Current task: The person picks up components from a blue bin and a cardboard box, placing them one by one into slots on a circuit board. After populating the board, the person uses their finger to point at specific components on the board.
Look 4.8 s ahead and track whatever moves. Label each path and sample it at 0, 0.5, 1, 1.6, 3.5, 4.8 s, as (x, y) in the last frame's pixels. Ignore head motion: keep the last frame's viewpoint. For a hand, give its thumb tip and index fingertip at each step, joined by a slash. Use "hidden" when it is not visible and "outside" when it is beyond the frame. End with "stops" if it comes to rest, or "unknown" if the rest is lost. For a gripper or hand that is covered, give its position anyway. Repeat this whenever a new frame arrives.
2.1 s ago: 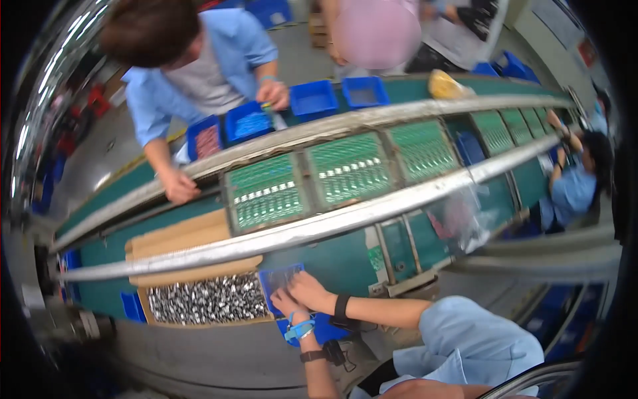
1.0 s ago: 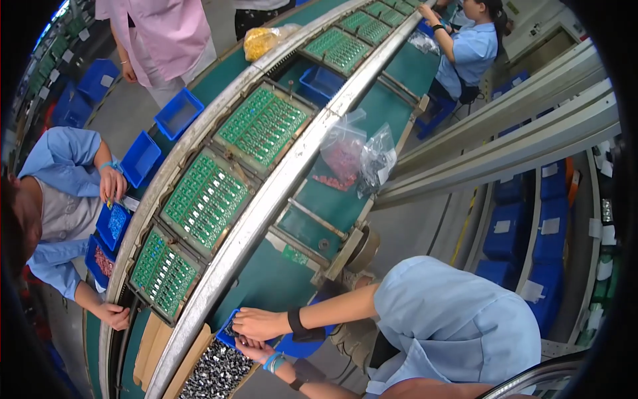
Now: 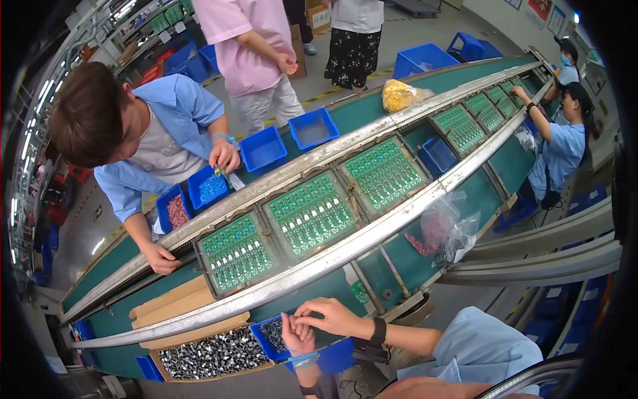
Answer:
small black electronic component: hidden (338, 264) (394, 207) (382, 172) (356, 185) (357, 189)
left hand: (277, 315)/(290, 330) (286, 281)/(298, 305) (295, 252)/(307, 265) (314, 209)/(324, 222) unknown
right hand: (302, 320)/(299, 314) (344, 268)/(342, 262) (395, 208)/(394, 204) (385, 171)/(383, 168) (360, 184)/(357, 182) (361, 189)/(359, 185)

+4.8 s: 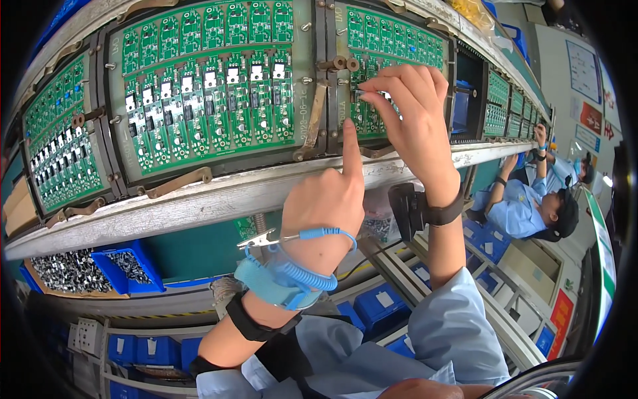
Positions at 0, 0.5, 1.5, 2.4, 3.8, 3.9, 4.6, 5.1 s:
small black electronic component: (357, 92) (354, 89) (342, 104) (346, 106) hidden hidden hidden hidden
small black electronic component: hidden hidden hidden hidden (449, 128) (441, 117) (393, 95) (378, 94)
left hand: (351, 179)/(348, 124) (335, 197)/(337, 125) (331, 202)/(330, 131) (331, 201)/(332, 129) (391, 177)/(386, 118) (380, 177)/(376, 120) (367, 173)/(358, 120) (361, 173)/(352, 123)
right hand: (369, 99)/(370, 88) (364, 90)/(366, 85) (356, 107)/(357, 105) (359, 108)/(357, 104) (454, 139)/(444, 120) (449, 128)/(439, 111) (405, 98)/(407, 93) (390, 94)/(393, 91)

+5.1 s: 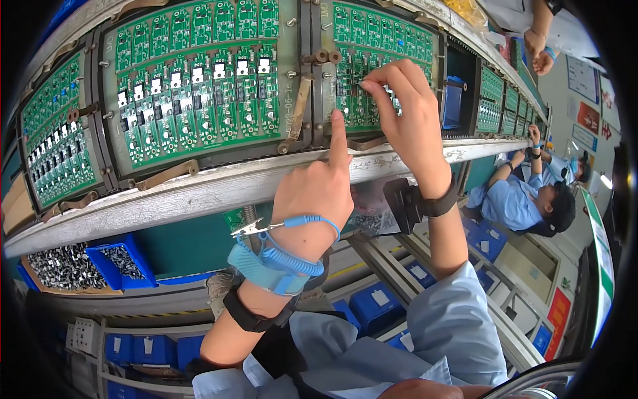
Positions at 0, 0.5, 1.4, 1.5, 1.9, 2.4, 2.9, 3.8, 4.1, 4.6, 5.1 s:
small black electronic component: (360, 84) (355, 81) (346, 86) (346, 86) (343, 93) (353, 89) hidden hidden hidden hidden hidden
small black electronic component: hidden hidden hidden hidden hidden hidden hidden (434, 105) (407, 84) (388, 76) (382, 79)
left hand: (344, 163)/(334, 114) (344, 161)/(334, 113) (335, 168)/(327, 117) (335, 168)/(328, 117) (336, 169)/(328, 118) (347, 162)/(334, 113) (354, 155)/(376, 136) (372, 136)/(375, 116) (359, 145)/(356, 106) (349, 148)/(346, 105) (348, 149)/(344, 107)
right hand: (371, 84)/(375, 80) (364, 81)/(366, 79) (361, 89)/(358, 81) (360, 89)/(357, 81) (356, 98)/(353, 90) (384, 127)/(361, 99) (382, 239)/(379, 208) (438, 107)/(444, 100) (412, 96)/(411, 86) (398, 84)/(398, 74) (393, 83)/(393, 76)

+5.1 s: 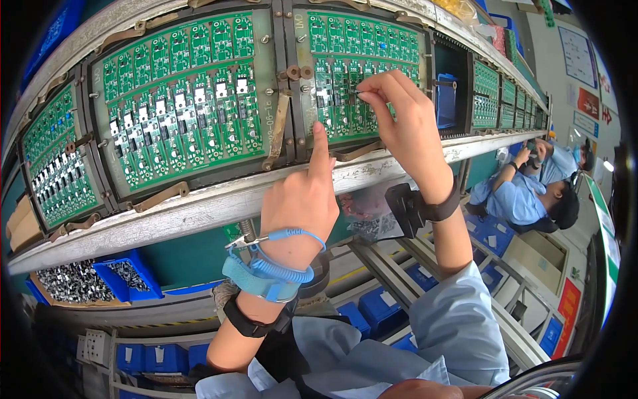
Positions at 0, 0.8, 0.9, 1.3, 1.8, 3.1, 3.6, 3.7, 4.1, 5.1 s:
left hand: (325, 166)/(319, 124) (326, 165)/(320, 128) (325, 166)/(319, 129) (325, 169)/(319, 130) (325, 170)/(319, 132) (396, 256)/(387, 196) (400, 271)/(387, 210) (402, 271)/(392, 212) (411, 309)/(412, 258) unknown
right hand: (368, 95)/(367, 88) (363, 95)/(359, 89) (364, 99)/(358, 93) (364, 99)/(360, 89) (364, 107)/(360, 97) (481, 204)/(483, 204) (483, 261)/(479, 255) (481, 271)/(477, 261) (493, 300)/(500, 274) unknown

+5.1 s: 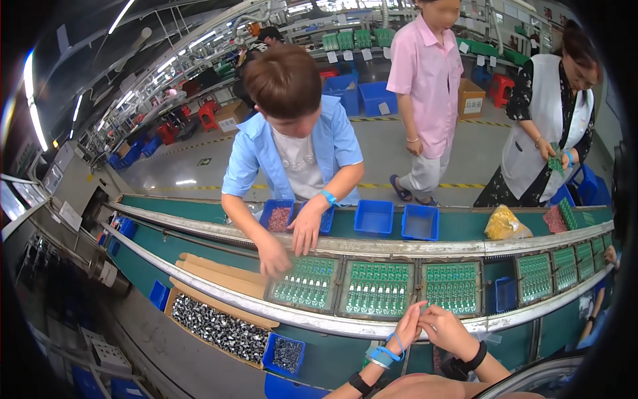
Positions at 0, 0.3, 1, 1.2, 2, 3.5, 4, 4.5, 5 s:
small black electronic component: hidden hidden (450, 276) (449, 277) (438, 281) (434, 282) (434, 284) hidden hidden
left hand: (417, 308)/(427, 302) (419, 301)/(427, 302) (421, 301)/(424, 291) (420, 300)/(423, 290) (420, 303)/(419, 289) (417, 303)/(419, 292) (417, 304)/(418, 293) (414, 305)/(415, 293) (411, 306)/(412, 297)
right hand: (421, 327)/(419, 325) (451, 291)/(451, 286) (450, 279)/(450, 274) (449, 280)/(449, 277) (441, 282)/(441, 279) (438, 283)/(436, 281) (437, 286)/(436, 284) (439, 295)/(432, 286) (435, 307)/(427, 295)

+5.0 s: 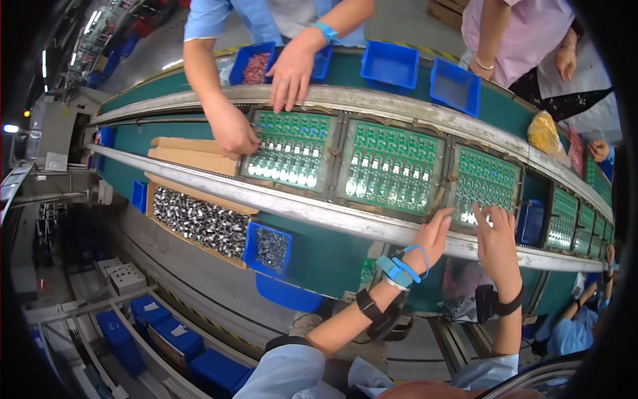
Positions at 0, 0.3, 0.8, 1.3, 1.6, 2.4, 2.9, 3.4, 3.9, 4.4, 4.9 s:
small black electronic component: hidden hidden (499, 205) (519, 183) (515, 185) (503, 188) (493, 187) (497, 188) (497, 189) (492, 187) (488, 188)
left hand: (450, 221)/(451, 204) (441, 207)/(462, 205) (473, 197)/(479, 217) (461, 199)/(465, 196) (458, 203)/(462, 201) (453, 205)/(460, 200) (451, 205)/(457, 198) (457, 201)/(460, 197) (458, 200)/(460, 195) (455, 200)/(459, 195) (452, 200)/(456, 195)
right hand: (484, 235)/(478, 212) (456, 254)/(457, 237) (503, 213)/(503, 210) (523, 185)/(518, 180) (518, 188)/(514, 182) (506, 192)/(505, 186) (495, 191)/(497, 187) (500, 191)/(501, 188) (500, 191)/(500, 189) (495, 190)/(496, 187) (492, 190)/(492, 188)

